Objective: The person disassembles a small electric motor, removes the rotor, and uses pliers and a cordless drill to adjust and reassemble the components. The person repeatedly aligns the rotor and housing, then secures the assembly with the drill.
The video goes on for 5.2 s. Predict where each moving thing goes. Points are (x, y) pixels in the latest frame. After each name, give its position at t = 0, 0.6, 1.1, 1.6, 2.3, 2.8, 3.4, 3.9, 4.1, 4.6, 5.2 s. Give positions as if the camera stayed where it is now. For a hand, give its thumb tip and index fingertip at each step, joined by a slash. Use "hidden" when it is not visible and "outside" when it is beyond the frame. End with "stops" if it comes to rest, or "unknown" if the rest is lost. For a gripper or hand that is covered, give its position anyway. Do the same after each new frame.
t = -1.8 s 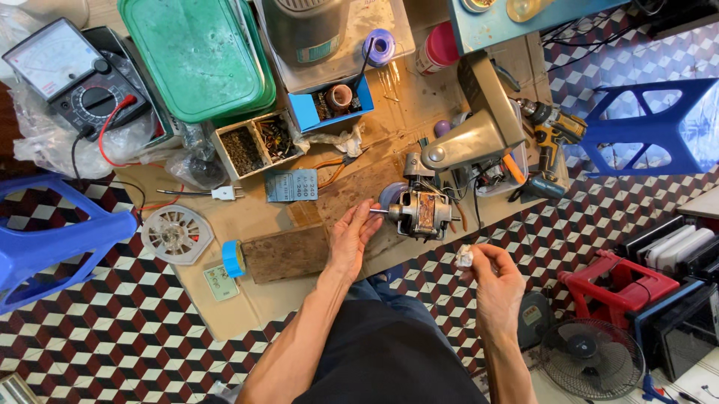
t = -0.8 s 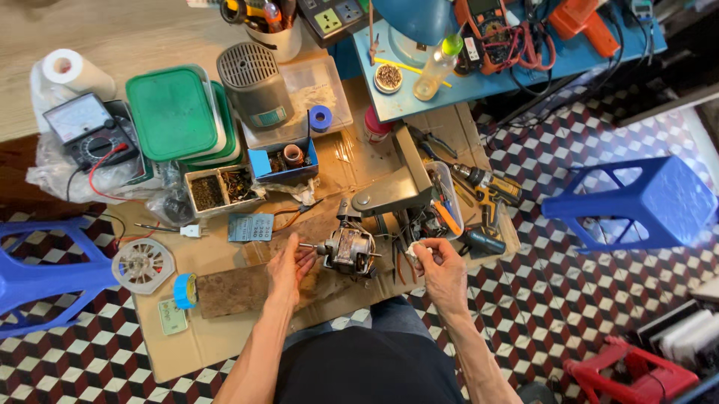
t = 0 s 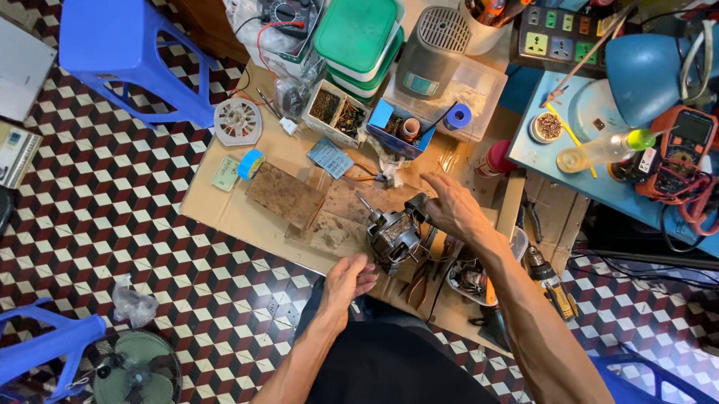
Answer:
electric fan motor with attached grey stand: (394, 236) (397, 234) (394, 240) (381, 265) (370, 312) (325, 303) (246, 229) (340, 217) (359, 213) (409, 210) (374, 208)
round metal tin of paper scraps: (390, 244) (390, 244) (390, 244) (390, 244) (390, 244) (390, 244) (391, 249) (419, 242) (420, 234) stops
left hand: (362, 258)/(366, 256) (382, 252)/(374, 249) (388, 250)/(371, 248) (394, 301)/(356, 244) (378, 363)/(380, 275) (335, 353)/(337, 265) (265, 274)/(238, 187) (338, 252)/(336, 183) (352, 244)/(354, 176) (398, 247)/(404, 172) (381, 245)/(365, 174)
right hand: (429, 203)/(426, 174) (422, 231)/(435, 201) (432, 237)/(442, 215) (433, 264)/(455, 237) (400, 312)/(442, 314) (333, 310)/(369, 291) (395, 260)/(400, 261) (425, 251)/(444, 242) (423, 276)/(430, 270) (513, 296)/(515, 292) (545, 222)/(554, 220)

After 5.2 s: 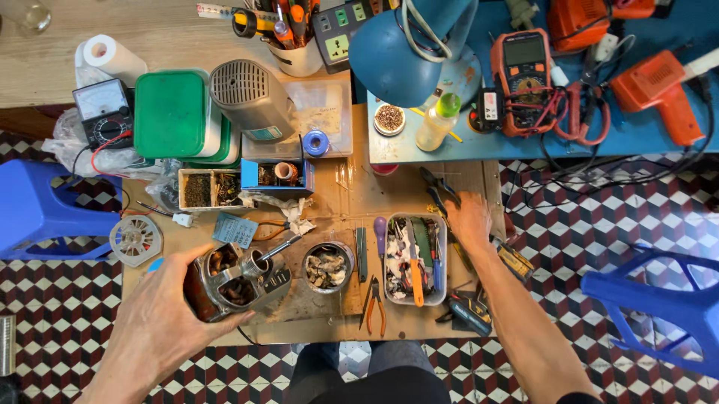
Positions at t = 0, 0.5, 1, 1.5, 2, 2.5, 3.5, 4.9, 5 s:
electric fan motor with attached grey stand: (225, 282) (224, 263) (219, 263) (204, 265) (197, 268) (158, 243) (166, 274) (202, 309) (198, 312)
pliers with blue and black handles: (438, 189) (437, 179) (367, 199) (338, 185) (332, 198) (303, 225) (299, 178) (332, 290) (332, 302)
left hand: (246, 316)/(204, 251) (245, 295)/(201, 232) (241, 294)/(201, 231) (227, 301)/(194, 231) (218, 307)/(188, 233) (174, 285)/(158, 235) (181, 308)/(172, 247) (208, 351)/(214, 269) (207, 356)/(213, 270)
right hand: (440, 191)/(451, 183) (428, 189)/(440, 165) (320, 229)/(330, 214) (293, 218)/(306, 209) (283, 224)/(297, 213) (257, 236)/(282, 210) (253, 212)/(261, 199) (318, 302)/(296, 272) (324, 304)/(293, 275)

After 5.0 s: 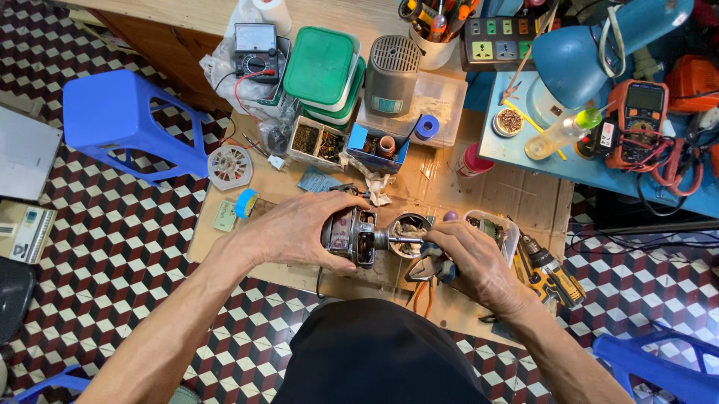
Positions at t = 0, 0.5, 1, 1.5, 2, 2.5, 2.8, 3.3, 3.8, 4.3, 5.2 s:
electric fan motor with attached grey stand: (351, 236) (352, 243) (352, 243) (348, 246) (341, 252) (339, 250) (308, 238) (278, 226) (262, 215) (315, 219) (359, 228)
pliers with blue and black handles: (435, 269) (443, 227) (446, 230) (426, 276) (422, 253) (422, 231) (423, 200) (393, 166) (448, 155) (414, 230) (413, 240)
left hand: (353, 272)/(367, 206) (352, 284)/(359, 208) (352, 285)/(353, 205) (343, 284)/(344, 218) (340, 289)/(332, 222) (344, 272)/(328, 219) (330, 269)/(295, 208) (309, 256)/(266, 192) (300, 251)/(255, 181) (329, 255)/(301, 189) (353, 259)/(359, 195)
right hand: (439, 266)/(431, 231) (426, 251)/(430, 257) (425, 253)/(428, 256) (447, 275)/(425, 247) (425, 264)/(418, 236) (407, 252)/(419, 250) (410, 233)/(414, 235) (388, 193)/(391, 195) (437, 183)/(441, 174) (410, 245)/(430, 222) (413, 243)/(411, 235)

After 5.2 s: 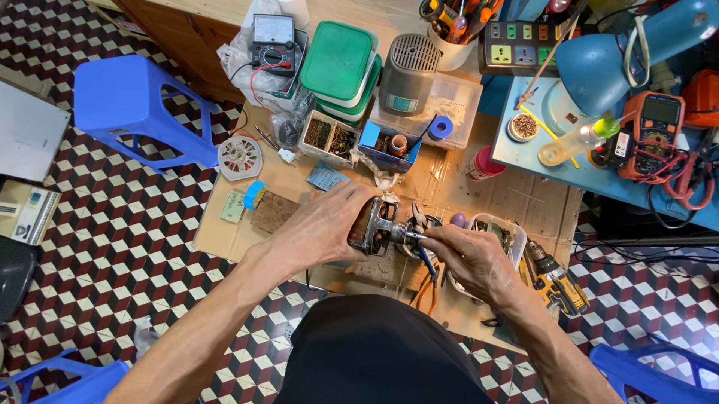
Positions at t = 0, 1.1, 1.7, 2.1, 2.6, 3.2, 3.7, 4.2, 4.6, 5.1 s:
electric fan motor with attached grey stand: (374, 227) (377, 211) stops
left hand: (366, 258)/(376, 194) (375, 250)/(377, 176) (379, 249)/(374, 179) (377, 251)/(380, 176) (377, 247)/(379, 173) (377, 249)/(380, 175) (378, 248)/(380, 173) (378, 248)/(376, 174) (381, 247)/(376, 172) (384, 247)/(372, 179)
right hand: (427, 245)/(424, 237) (447, 220)/(443, 251) (448, 216)/(441, 242) (437, 229)/(445, 220) (444, 232)/(449, 222) (445, 213)/(452, 243) (455, 206)/(460, 243) (450, 203)/(457, 240) (450, 209)/(445, 234) (449, 193)/(458, 227)

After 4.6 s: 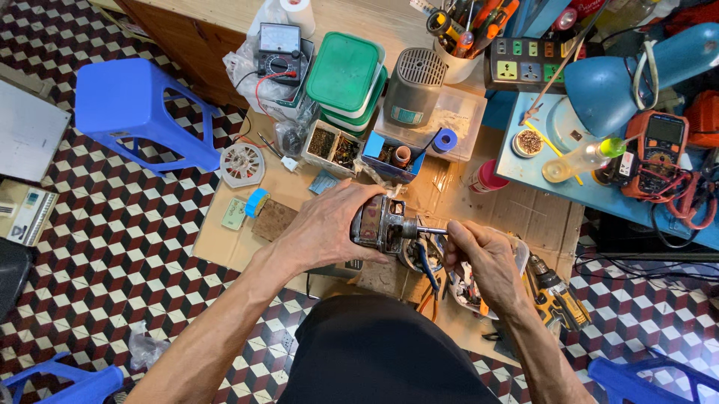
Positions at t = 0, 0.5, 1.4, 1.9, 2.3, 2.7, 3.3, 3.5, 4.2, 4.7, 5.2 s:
electric fan motor with attached grey stand: (379, 224) (381, 227) (383, 231) (388, 232) (381, 231) (384, 231) (377, 222) (370, 228) (345, 243) (340, 253) (342, 245)
pliers with blue and black handles: (428, 255) (428, 255) (477, 239) (470, 245) (467, 245) (468, 243) (471, 265) (437, 292) (364, 319) (361, 313) (370, 312)
left hand: (387, 264)/(382, 189) (390, 264)/(379, 196) (393, 266)/(376, 200) (400, 267)/(383, 202) (392, 267)/(377, 201) (392, 267)/(375, 201) (378, 252)/(368, 198) (384, 249)/(375, 206) (350, 234)/(351, 241) (347, 250)/(353, 249) (349, 239)/(354, 244)
right hand: (456, 226)/(450, 251) (455, 210)/(464, 245) (470, 251)/(464, 235) (466, 260)/(460, 235) (468, 257)/(464, 232) (462, 257)/(457, 233) (457, 274)/(450, 267) (421, 305)/(418, 285) (351, 321)/(387, 301) (353, 314)/(392, 294) (345, 309)/(384, 288)

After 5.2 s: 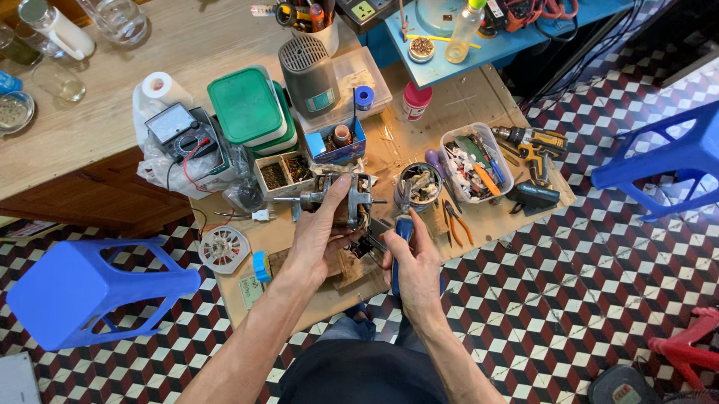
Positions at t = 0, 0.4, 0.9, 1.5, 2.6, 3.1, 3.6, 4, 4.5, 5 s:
electric fan motor with attached grey stand: (340, 201) (342, 181) (352, 177) (344, 175) (334, 188) (346, 191) (349, 188) (348, 193) (332, 188) (321, 187)
pliers with blue and black handles: (402, 224) (421, 176) (415, 161) (415, 161) (415, 161) (415, 161) (415, 161) (415, 161) (403, 176) (451, 149)
left hand: (342, 184)/(349, 198) (345, 160)/(333, 169) (361, 172)/(333, 150) (376, 189)/(317, 153) (360, 204)/(313, 160) (377, 206)/(329, 161) (379, 209)/(336, 164) (380, 206)/(335, 162) (359, 205)/(304, 171) (347, 197)/(293, 175)
right hand: (383, 241)/(397, 210) (420, 192)/(428, 162) (348, 105)/(337, 118) (362, 117)/(380, 133) (387, 146)/(417, 154) (390, 147)/(422, 163) (407, 156)/(400, 143) (391, 149)/(419, 166) (406, 195)/(404, 169) (441, 168)/(448, 139)

